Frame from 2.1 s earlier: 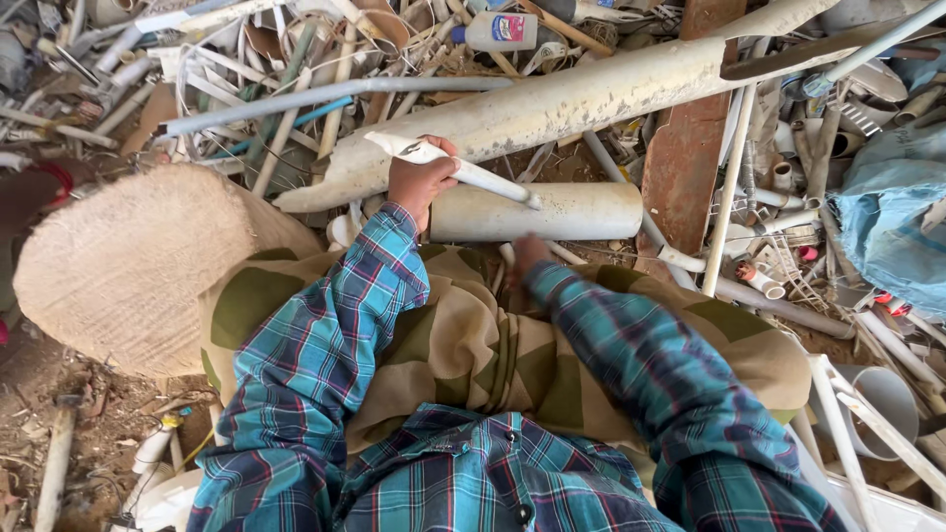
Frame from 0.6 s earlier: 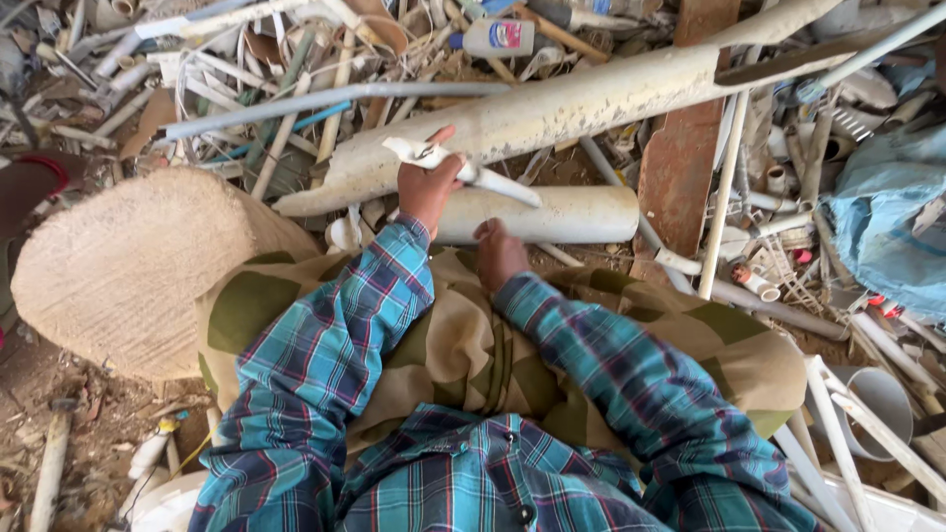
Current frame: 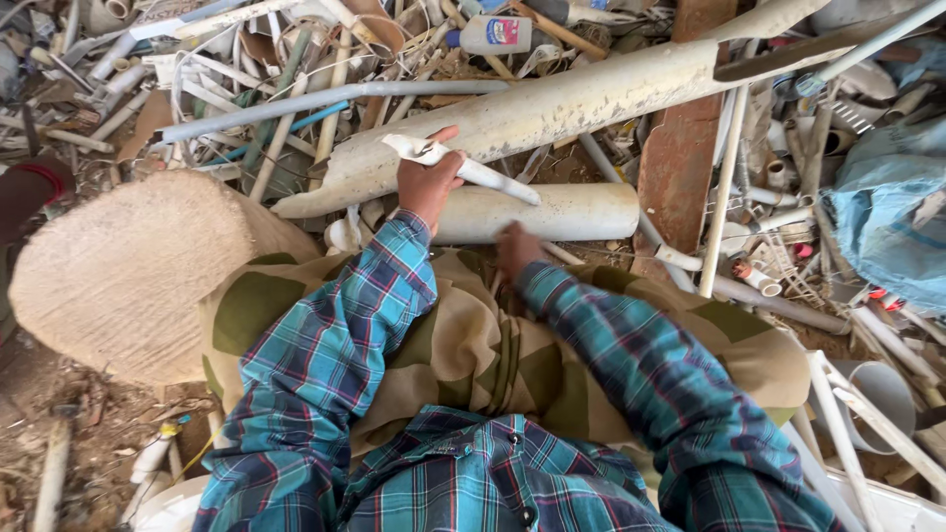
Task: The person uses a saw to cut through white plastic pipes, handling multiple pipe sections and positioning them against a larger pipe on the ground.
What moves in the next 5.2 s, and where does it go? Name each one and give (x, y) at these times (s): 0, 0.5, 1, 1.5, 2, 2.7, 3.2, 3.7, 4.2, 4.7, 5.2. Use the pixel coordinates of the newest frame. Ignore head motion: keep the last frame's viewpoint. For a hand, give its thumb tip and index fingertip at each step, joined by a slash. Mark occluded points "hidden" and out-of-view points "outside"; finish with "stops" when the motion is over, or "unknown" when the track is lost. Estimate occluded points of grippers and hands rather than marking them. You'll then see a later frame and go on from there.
thin red saw blade: hidden (487, 183) (510, 195) (532, 206) (532, 209) (532, 214) (480, 198) (477, 188) (488, 186) (519, 201) (545, 213)
left hand: (461, 154)/(458, 129) (448, 149)/(450, 139) (449, 148)/(451, 143) (456, 152)/(457, 140) (462, 156)/(460, 140) (458, 160)/(456, 145) (454, 159)/(454, 147) (464, 158)/(462, 151) stops
right hand: (501, 247)/(500, 244) (483, 249)/(482, 246) (500, 247)/(500, 244) (520, 253)/(521, 252) (495, 249)/(494, 247) (514, 255)/(512, 254) (475, 249)/(468, 252) (482, 242)/(478, 246) (504, 219)/(497, 216) (519, 222)/(510, 225) (539, 227)/(527, 237)

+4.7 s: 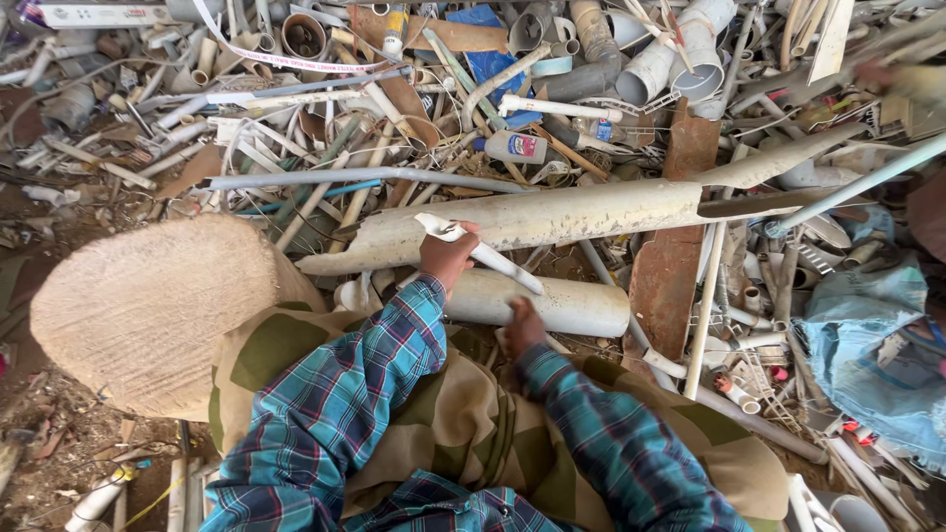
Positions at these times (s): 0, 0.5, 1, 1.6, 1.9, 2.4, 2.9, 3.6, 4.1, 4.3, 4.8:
white plastic pipe with broken flared end: (479, 253) (480, 250) (485, 252) (487, 253) (493, 259) (492, 247) (477, 258) (488, 283) (575, 231) (565, 236) (510, 246)
thin red saw blade: (517, 280) (539, 294) (531, 285) (503, 262) (517, 269) (505, 252) (504, 264) (533, 252) (534, 255) stops
left hand: (476, 238)/(476, 230) (477, 236)/(478, 229) (482, 236)/(483, 230) (485, 238)/(486, 232) (496, 241)/(492, 239) (493, 227)/(484, 232) (482, 255)/(482, 252) (507, 270)/(503, 264) (534, 392)/(533, 415) (538, 400)/(534, 405) (520, 263)/(495, 205)
right hand: (516, 299)/(507, 301) (533, 306)/(521, 314) (523, 305)/(513, 314) (506, 307)/(499, 311) (524, 308)/(516, 312) (516, 307)/(510, 299) (528, 310)/(518, 309) (524, 315)/(540, 273) (547, 273)/(558, 264) (542, 282)/(554, 268) (526, 302)/(541, 283)

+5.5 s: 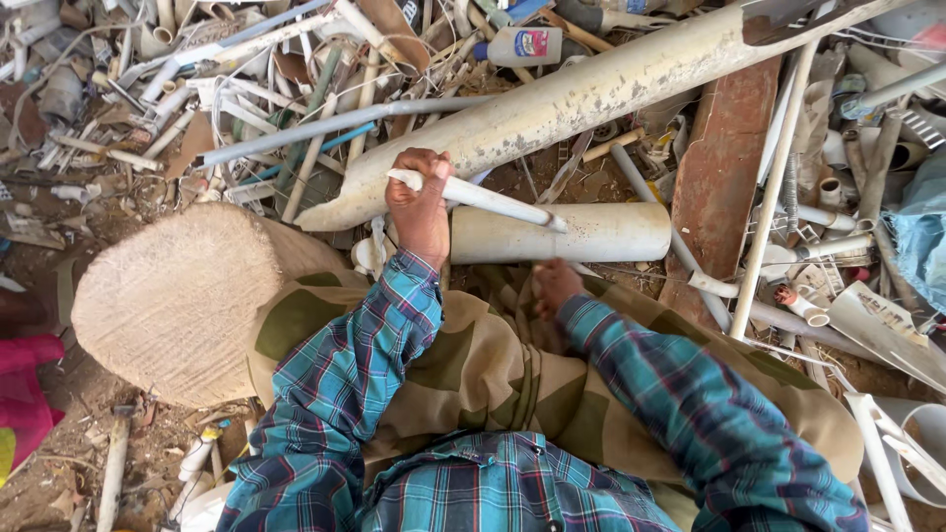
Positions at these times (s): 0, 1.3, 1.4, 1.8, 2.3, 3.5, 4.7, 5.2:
thin red saw blade: hidden hidden hidden (499, 233) hidden hidden hidden (542, 208)
left hand: (447, 169)/(431, 174) (447, 176)/(443, 155) (447, 179)/(444, 157) (420, 172)/(415, 153) (433, 168)/(436, 163) (422, 161)/(425, 155) (414, 163)/(418, 156) (390, 153)/(398, 148)
right hand: (535, 267)/(539, 269) (527, 272)/(517, 281) (508, 275)/(508, 268) (493, 276)/(503, 257) (511, 259)/(508, 256) (534, 244)/(528, 255) (515, 255)/(508, 267) (529, 244)/(522, 257)

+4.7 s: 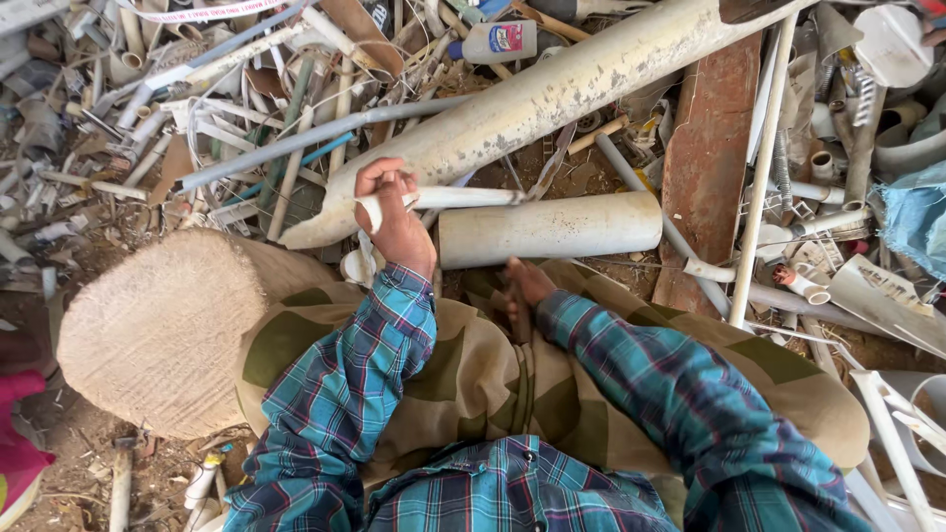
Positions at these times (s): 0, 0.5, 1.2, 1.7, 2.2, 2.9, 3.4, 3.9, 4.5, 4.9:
white plastic pipe with broken flared end: (440, 199) (450, 202) (460, 200) (452, 203) (451, 204) (454, 202) stops
thin red saw blade: hidden (529, 208) (521, 208) (516, 208) (524, 214) (511, 202) (508, 201) (488, 182) (493, 184) (484, 179)
left hand: (393, 177)/(396, 169) (368, 168)/(376, 163) (403, 171)/(406, 162) (405, 170)/(411, 163) (404, 172)/(410, 165) (419, 170)/(429, 166) (425, 172)/(434, 166) (428, 172)/(437, 167) (420, 165)/(432, 162) (434, 173)/(443, 166)
right hand: (506, 258)/(500, 270) (519, 246)/(513, 259) (512, 239)/(500, 248) (518, 244)/(510, 256) (524, 236)/(514, 248) (522, 244)/(522, 253) (527, 250)/(530, 245) (530, 251)/(536, 247) (535, 243)/(538, 239) (528, 247)/(534, 249)

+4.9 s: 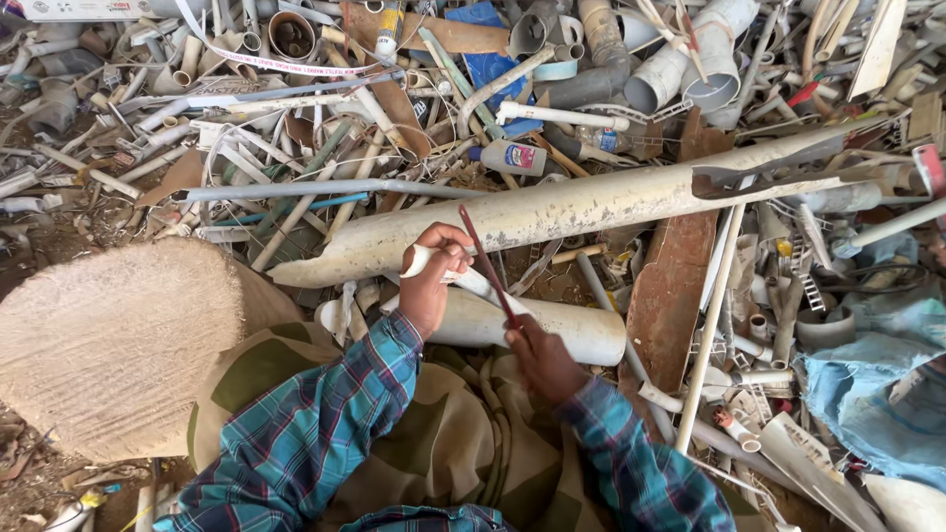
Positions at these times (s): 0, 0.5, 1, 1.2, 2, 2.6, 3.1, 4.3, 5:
white plastic pipe with broken flared end: (469, 278) (469, 284) (481, 296) (479, 295) (478, 284) (468, 275) (471, 276) (469, 277) (460, 273)
thin red saw blade: (488, 266) (497, 271) (518, 299) (489, 261) (526, 311) (483, 257) (491, 258) (525, 307) (493, 261)
left hand: (454, 252)/(464, 249) (465, 271)/(475, 270) (487, 294)/(499, 296) (492, 298)/(502, 300) (476, 265)/(487, 265) (459, 250)/(471, 249) (459, 251)/(472, 249) (452, 244)/(465, 243) (449, 242)/(461, 241)
right hand: (515, 338)/(518, 340) (517, 329)/(516, 327) (534, 327)/(535, 328) (532, 329)/(523, 331) (527, 336)/(536, 333) (501, 342)/(505, 337) (504, 337)/(511, 338) (525, 334)/(529, 328) (513, 337)/(513, 327)

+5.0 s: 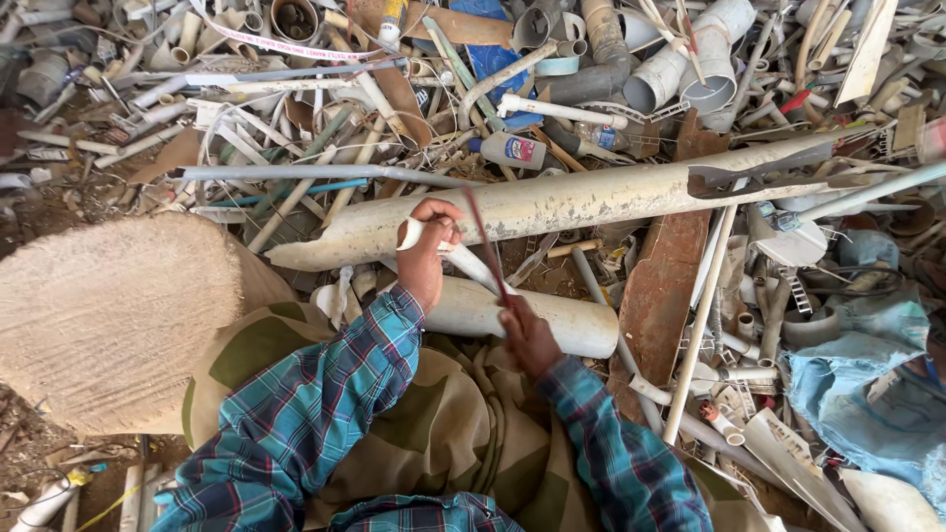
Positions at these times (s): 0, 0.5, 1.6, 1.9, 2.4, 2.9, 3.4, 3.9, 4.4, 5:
thin red saw blade: (488, 247) (498, 261) (492, 262) (529, 283) (494, 251) (488, 235) (498, 234) (502, 241) (507, 266) (504, 262)
left hand: (447, 225)/(459, 224) (448, 226)/(458, 222) (413, 212)/(421, 209) (416, 211)/(424, 208) (430, 218)/(439, 215) (440, 223)/(449, 224) (451, 226)/(458, 229) (436, 224)/(441, 221) (419, 214)/(424, 211) (416, 218)/(422, 216)
right hand: (506, 322)/(506, 314) (511, 321)/(520, 318) (492, 320)/(496, 318) (513, 315)/(515, 322) (491, 309)/(495, 307) (488, 307)/(490, 302) (495, 305)/(499, 302) (502, 303)/(505, 302) (495, 302)/(501, 299) (496, 309)/(499, 303)

